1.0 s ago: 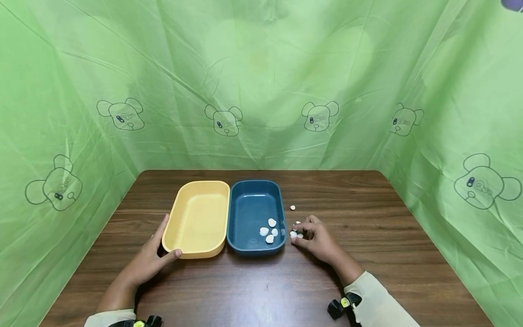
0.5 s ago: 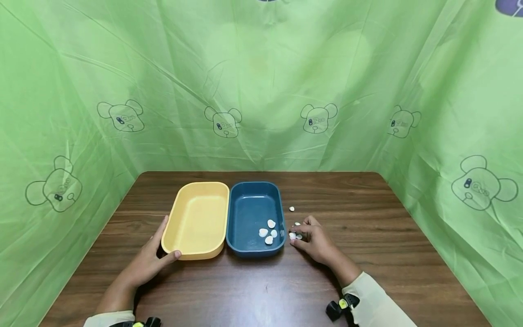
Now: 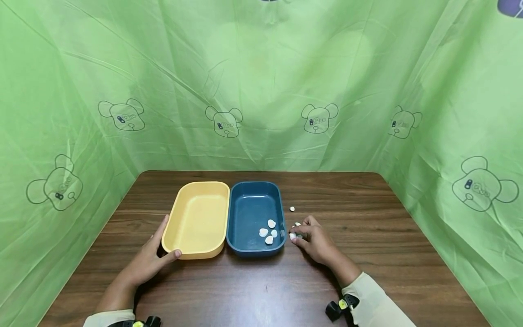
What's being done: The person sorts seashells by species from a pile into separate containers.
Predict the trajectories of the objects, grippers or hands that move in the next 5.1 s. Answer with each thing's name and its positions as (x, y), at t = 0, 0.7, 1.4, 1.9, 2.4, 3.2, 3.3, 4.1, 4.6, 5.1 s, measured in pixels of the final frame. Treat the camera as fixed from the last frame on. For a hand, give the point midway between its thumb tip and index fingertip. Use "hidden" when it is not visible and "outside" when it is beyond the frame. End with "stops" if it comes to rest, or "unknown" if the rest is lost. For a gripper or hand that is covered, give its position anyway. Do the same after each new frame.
large white seashell: (293, 236) (294, 237) (293, 239) (293, 235) (298, 225) (285, 220) (283, 220) (268, 228) (267, 230) (241, 243)
right hand: (289, 238) (290, 240) (291, 241) (292, 238) (297, 227) (284, 222) (281, 223) (266, 229) (264, 233) (262, 233)

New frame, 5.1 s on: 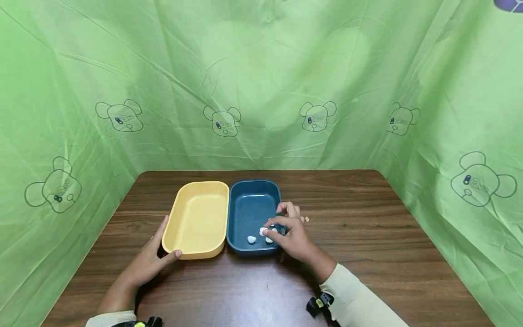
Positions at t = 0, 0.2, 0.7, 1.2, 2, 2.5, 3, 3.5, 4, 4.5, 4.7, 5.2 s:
right hand: (262, 232) (263, 230) (276, 224) (289, 220) (302, 217) (305, 220) (305, 221) (305, 222) (305, 222) (307, 219) (307, 218) (305, 214)

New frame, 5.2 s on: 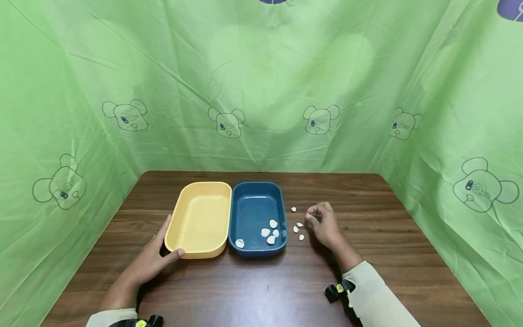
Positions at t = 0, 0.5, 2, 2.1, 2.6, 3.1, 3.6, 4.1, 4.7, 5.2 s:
tiny pale seashell: (308, 215) (299, 209) (222, 225) (218, 227) (209, 231) hidden hidden hidden hidden hidden
right hand: (307, 216) (298, 210) (219, 227) (215, 228) (205, 233) (210, 228) (228, 224) (252, 224) (283, 219) (296, 222)

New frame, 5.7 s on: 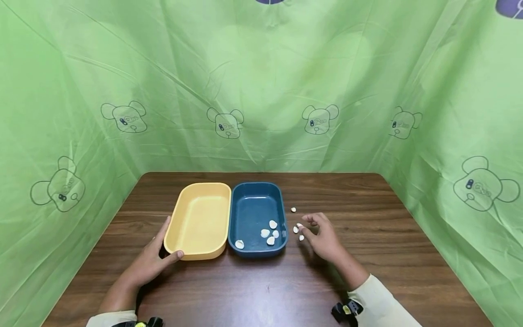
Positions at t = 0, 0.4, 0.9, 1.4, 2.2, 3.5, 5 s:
small white seashell: (299, 225) (299, 225) (299, 225) (300, 227) (303, 223) (289, 198) (220, 211)
right hand: (301, 225) (302, 228) (299, 227) (298, 228) (301, 226) (288, 200) (216, 215)

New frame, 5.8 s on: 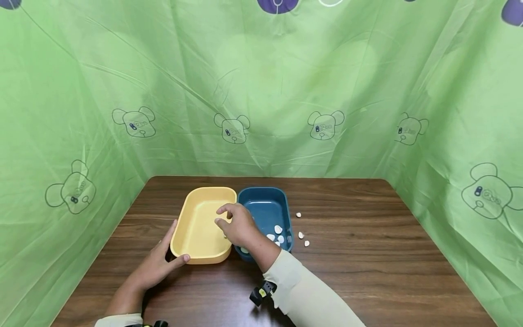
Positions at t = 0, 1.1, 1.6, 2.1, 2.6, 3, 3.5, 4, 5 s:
right hand: (214, 220) (239, 220) (262, 214) (289, 213) (299, 216) (303, 217) (303, 218) (299, 216) (298, 218)

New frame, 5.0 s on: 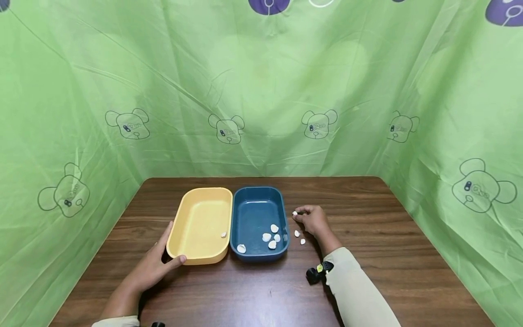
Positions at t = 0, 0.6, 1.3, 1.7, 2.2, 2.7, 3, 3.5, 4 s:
small white seashell: (295, 213) (295, 212) (296, 208) (296, 199) (285, 196) (264, 203) (248, 209) (230, 217) (221, 223)
right hand: (294, 217) (295, 214) (296, 212) (295, 202) (284, 198) (262, 205) (246, 211) (227, 222) (217, 228)

